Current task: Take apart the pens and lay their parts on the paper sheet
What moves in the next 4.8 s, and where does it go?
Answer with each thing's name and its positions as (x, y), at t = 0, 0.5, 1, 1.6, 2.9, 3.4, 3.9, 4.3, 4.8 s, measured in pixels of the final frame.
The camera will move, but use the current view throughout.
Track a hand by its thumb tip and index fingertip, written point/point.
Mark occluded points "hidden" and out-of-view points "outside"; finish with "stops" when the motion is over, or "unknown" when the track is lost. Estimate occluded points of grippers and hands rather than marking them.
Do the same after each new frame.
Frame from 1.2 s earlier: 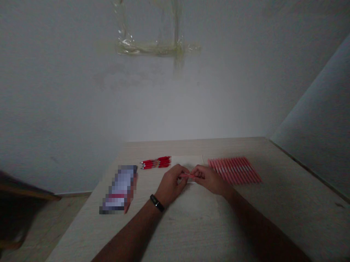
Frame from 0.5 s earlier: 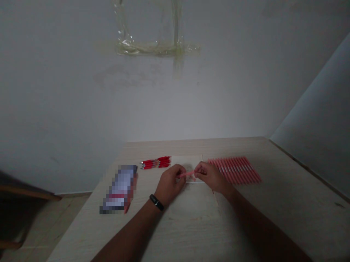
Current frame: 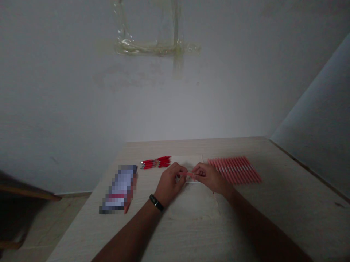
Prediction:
left hand: (185, 175)/(187, 176) (186, 176)/(188, 176) (186, 174)/(187, 175) (185, 174)/(184, 170) (186, 181)/(185, 176) (183, 178)/(183, 173) (183, 180)/(184, 176) (184, 179)/(185, 177) (173, 165)/(173, 168)
right hand: (193, 177)/(193, 174) (192, 178)/(193, 176) (192, 176)/(194, 176) (191, 179)/(192, 179) (197, 174)/(198, 176) (199, 173)/(199, 175) (203, 170)/(202, 171) (205, 167)/(205, 169) (209, 165)/(210, 167)

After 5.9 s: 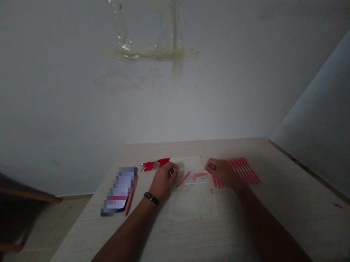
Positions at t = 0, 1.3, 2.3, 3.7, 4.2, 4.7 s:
left hand: (177, 171)/(178, 171) (181, 178)/(184, 178) (191, 178)/(189, 180) (187, 173)/(184, 173) (188, 176)/(185, 177) (191, 180)/(188, 180)
right hand: (208, 168)/(209, 171) (193, 179)/(195, 179) (197, 174)/(199, 175) (192, 175)/(190, 175) (193, 176)/(192, 177) (191, 179)/(191, 180)

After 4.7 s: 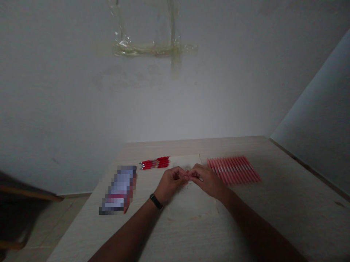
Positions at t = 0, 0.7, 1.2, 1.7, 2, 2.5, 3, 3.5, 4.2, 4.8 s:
pink pen upper barrel: (184, 175) (185, 174) (186, 170) (185, 173) (186, 175) (180, 168) (183, 173) (183, 175) stops
white ink refill: (193, 183) (193, 183) (193, 183) (193, 183) (193, 183) (193, 183) (193, 183) (193, 183) (191, 171) (190, 171)
small pink pen plunger: (190, 175) (192, 167) (198, 163) (197, 165) hidden hidden hidden hidden hidden hidden
left hand: (190, 178)/(187, 178) (184, 178)/(181, 178) (186, 173)/(186, 170) (188, 178)/(190, 174) (188, 178)/(191, 174) (187, 175)/(184, 172) (185, 176)/(183, 175) (188, 182)/(188, 181) (182, 174)/(180, 175) (180, 175)/(181, 175)
right hand: (190, 177)/(190, 178) (195, 169)/(192, 169) (199, 164)/(199, 165) (199, 166)/(198, 166) (194, 172)/(190, 172) (205, 172)/(204, 174) (205, 175)/(205, 177) (204, 174)/(204, 175) (206, 168)/(205, 168) (204, 171)/(199, 167)

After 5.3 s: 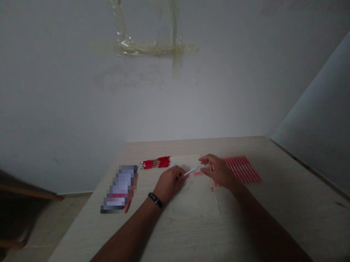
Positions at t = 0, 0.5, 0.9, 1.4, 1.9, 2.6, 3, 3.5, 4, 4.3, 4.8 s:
pink pen lower barrel: (199, 173) (203, 166) (205, 162) (197, 170) (196, 171) (202, 170) (204, 170) (199, 174) stops
right hand: (203, 169)/(200, 162) (205, 166)/(204, 166) (208, 162)/(207, 162) (200, 169)/(199, 170) (198, 171)/(195, 172) (208, 169)/(204, 170) (209, 170)/(206, 172) (197, 177)/(198, 177) (204, 167)/(203, 168) (203, 168)/(201, 167) (199, 171)/(198, 171)

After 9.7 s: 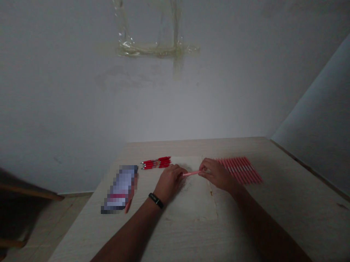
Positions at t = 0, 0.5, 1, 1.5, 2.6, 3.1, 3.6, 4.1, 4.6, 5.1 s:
pink pen upper barrel: (185, 175) (186, 177) (187, 172) (191, 172) (192, 174) (199, 166) (208, 162) (206, 163) (206, 165) (192, 170)
pink pen lower barrel: (197, 172) (197, 174) (196, 164) (173, 163) (174, 165) (178, 166) (199, 171) (198, 173) (188, 164) (173, 165)
left hand: (185, 176)/(187, 176) (186, 177)/(188, 177) (189, 174)/(191, 171) (186, 171)/(184, 168) (187, 172)/(186, 170) (182, 167)/(181, 168) (189, 189)/(191, 177) (188, 190)/(191, 178) (190, 176)/(192, 170) (183, 167)/(185, 170)
right hand: (199, 172)/(201, 173) (199, 169)/(205, 179) (202, 166)/(197, 173) (196, 177)/(192, 174) (197, 175)/(195, 176) (201, 167)/(200, 168) (202, 163)/(204, 169) (202, 164)/(204, 170) (199, 165)/(202, 164) (196, 173)/(193, 170)

